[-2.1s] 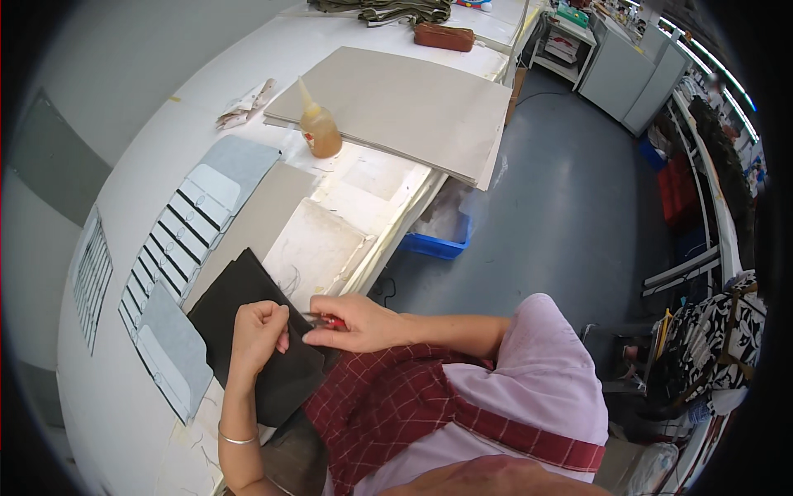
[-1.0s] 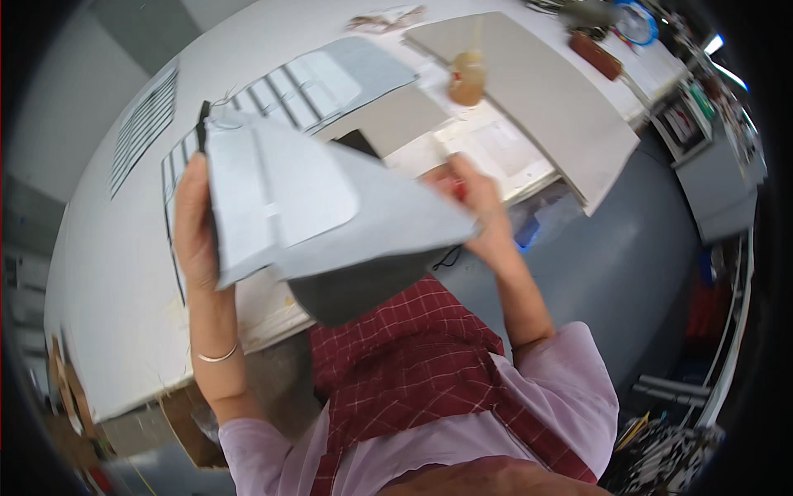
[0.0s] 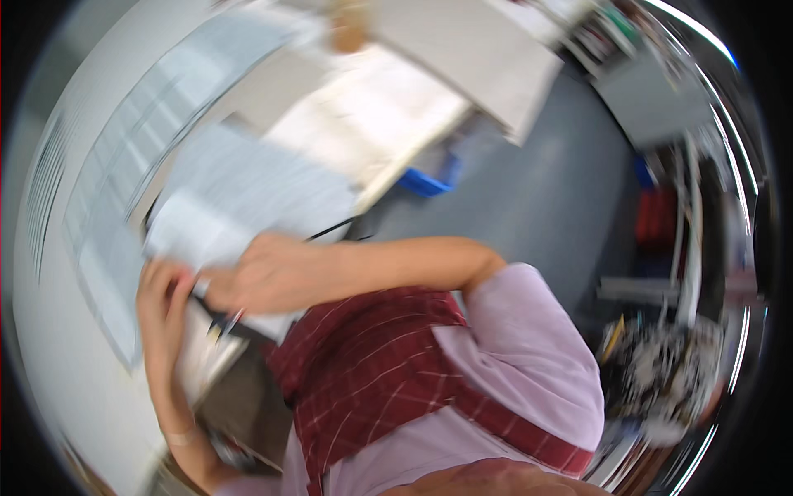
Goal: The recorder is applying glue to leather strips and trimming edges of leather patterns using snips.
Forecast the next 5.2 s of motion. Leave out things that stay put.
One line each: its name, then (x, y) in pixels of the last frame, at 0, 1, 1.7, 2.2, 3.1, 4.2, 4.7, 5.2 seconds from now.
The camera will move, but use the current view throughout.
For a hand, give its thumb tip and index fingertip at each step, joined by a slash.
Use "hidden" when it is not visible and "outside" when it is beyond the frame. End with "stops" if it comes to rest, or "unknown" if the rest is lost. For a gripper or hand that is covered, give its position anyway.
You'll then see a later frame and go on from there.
red-handled thread snips: (228, 322) (231, 321) (258, 305) stops
black leather panel with gray backing: (254, 221) (242, 224) (232, 231) stops
left hand: (184, 279)/(180, 281) (164, 317)/(161, 319) (196, 283)/(190, 281) (197, 287)/(191, 283) (192, 289)/(188, 286) (194, 286)/(188, 282) (186, 285)/(180, 283) (188, 291)/(177, 280)
right hand: (239, 300)/(239, 290) (238, 304)/(235, 294) (256, 290)/(251, 285) (251, 295)/(252, 284) stops

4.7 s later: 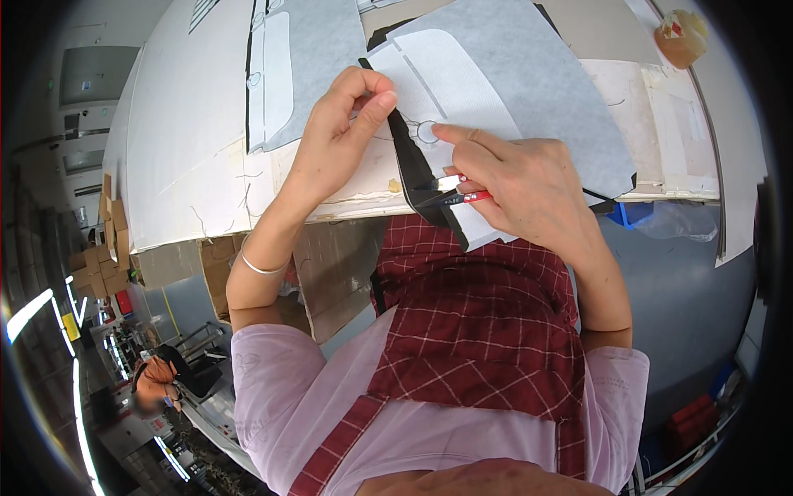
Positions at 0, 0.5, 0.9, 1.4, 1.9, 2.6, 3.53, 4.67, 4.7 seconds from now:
red-handled thread snips: (456, 191) (458, 191) (460, 190) (461, 189) (461, 190) (477, 113) (479, 105) (469, 84) (478, 76)
left hand: (402, 113)/(396, 107) (400, 120)/(395, 102) (346, 158)/(341, 147) (408, 138)/(408, 123) (399, 141)/(401, 126) (398, 127)/(393, 118) (401, 109)/(398, 107) (390, 119)/(387, 110) (374, 127)/(373, 117)
right hand: (469, 176)/(474, 170) (465, 178)/(478, 170) (471, 174)/(476, 168) (464, 176)/(479, 169) (470, 175)/(476, 169) (463, 136)/(488, 107) (465, 137)/(498, 115) (452, 102)/(475, 89) (460, 101)/(485, 88)

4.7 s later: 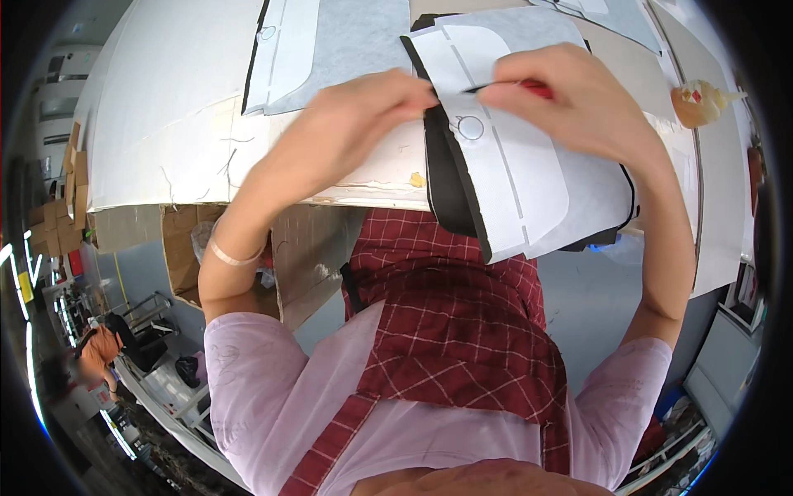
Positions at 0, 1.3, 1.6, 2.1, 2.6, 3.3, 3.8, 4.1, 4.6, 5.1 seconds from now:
red-handled thread snips: (518, 88) outside outside outside (672, 143) (621, 163) (615, 155) (613, 147) (622, 185) (609, 252)
black leather panel with gray backing: (527, 131) (365, 2) (358, 28) (366, 28) stops
black leather panel with gray backing: (446, 192) (446, 192) (446, 192) (446, 192) (446, 192) (446, 192) (446, 192) (446, 192) (446, 192) (552, 148)
left hand: (402, 111)/(402, 101) (290, 71)/(289, 107) (294, 98)/(275, 131) (328, 205)/(291, 139) (339, 127)/(345, 90) (594, 124)/(586, 114) (591, 119)/(578, 110) (593, 120)/(578, 113) (593, 110)/(579, 106) (276, 212)/(269, 215)
right hand: (497, 107)/(518, 100) outside (428, 12)/outside (466, 12)/(496, 7) (664, 140)/(666, 131) (614, 166)/(630, 174) (604, 152)/(623, 165) (601, 143)/(619, 156) (604, 185)/(617, 187) (581, 224)/(582, 236)

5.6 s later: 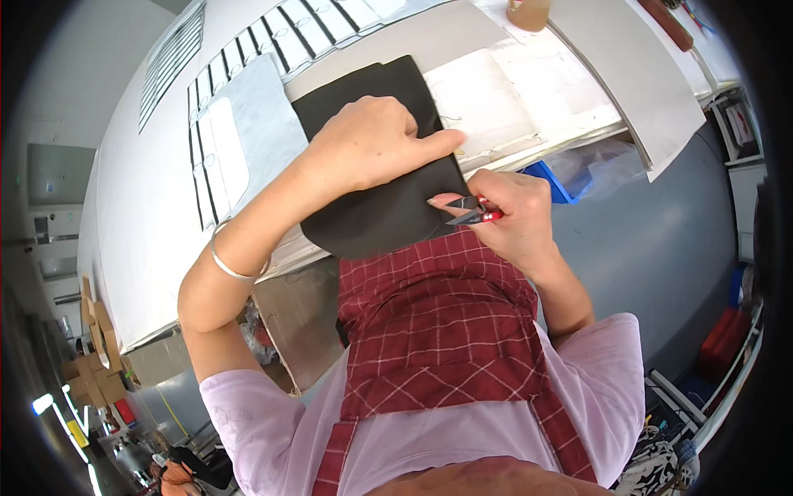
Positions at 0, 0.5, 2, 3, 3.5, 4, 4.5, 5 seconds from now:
red-handled thread snips: (476, 211) (516, 170) (389, 203) stops
black leather panel with gray backing: (378, 167) outside (419, 138) stops
black leather panel with gray backing: hidden (401, 138) (340, 208) stops
left hand: (455, 137)/(389, 172) outside (318, 133)/(313, 119) (337, 157)/(335, 151) (336, 156)/(335, 151) (335, 156)/(332, 151) (330, 150)/(327, 143) (337, 152)/(331, 141)
right hand: (444, 200)/(480, 203) (479, 147)/(501, 182) (408, 186)/(378, 167) (399, 190)/(369, 172) stops

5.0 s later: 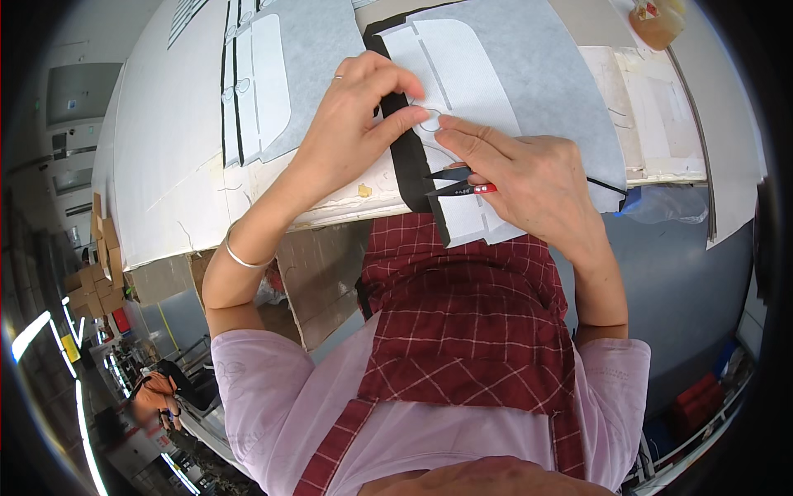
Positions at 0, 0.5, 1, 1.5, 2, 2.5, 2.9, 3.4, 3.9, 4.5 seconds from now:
red-handled thread snips: (463, 184) (464, 183) (466, 182) (465, 183) (490, 105) (457, 88) (459, 83) (456, 88) (619, 90) (668, 139)
black leather panel with gray backing: (507, 117) (505, 116) (503, 114) (502, 115) (494, 117) (492, 115) (492, 114) (490, 116) (509, 113) (270, 36)
left hand: (413, 103)/(408, 89) (353, 118)/(342, 114) (405, 141)/(407, 128) (402, 126)/(399, 106) (400, 105)/(397, 100) (409, 99)/(406, 93) (410, 98)/(404, 93) (373, 114)/(369, 106) (386, 236)/(399, 246) (253, 53)/(262, 92)
right hand: (478, 169)/(455, 140) (479, 171)/(453, 141) (477, 169)/(456, 140) (479, 172)/(457, 140) (482, 141)/(491, 100) (444, 98)/(482, 92) (440, 97)/(485, 93) (445, 99)/(488, 95) (582, 101)/(623, 107) (642, 124)/(665, 150)

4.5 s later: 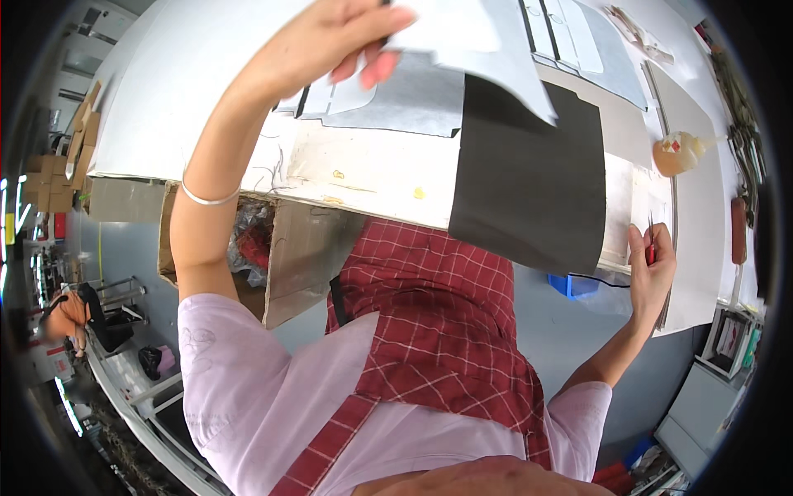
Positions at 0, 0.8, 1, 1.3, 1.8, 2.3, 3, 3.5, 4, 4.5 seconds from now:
red-handled thread snips: (650, 244) (633, 224) (632, 227) (635, 238) (635, 218) (632, 220) (617, 208) (620, 229) (603, 291) (664, 290)
black leather panel with gray backing: (461, 31) (417, 57) (423, 63) stops
black leather panel with gray backing: (530, 176) (530, 171) (530, 173) (538, 173) (548, 192) (548, 192) (548, 192) (548, 192) (549, 184) (618, 161)
left hand: (406, 27)/(381, 62) (348, 54)/(333, 75) (354, 59)/(334, 76) (354, 59)/(331, 70) (570, 175)/(585, 163) (590, 193)/(588, 182) (610, 170)/(602, 172) (611, 163)/(603, 167) (619, 144)/(611, 147) (238, 119)/(239, 114)
right hand: (635, 227)/(645, 252) (613, 211)/(630, 234) (612, 212)/(630, 235) (614, 219)/(631, 239) (621, 211)/(629, 212) (619, 213)/(627, 216) (604, 201)/(615, 207) (606, 225)/(613, 231) (584, 259)/(586, 266) (691, 218)/(702, 215)

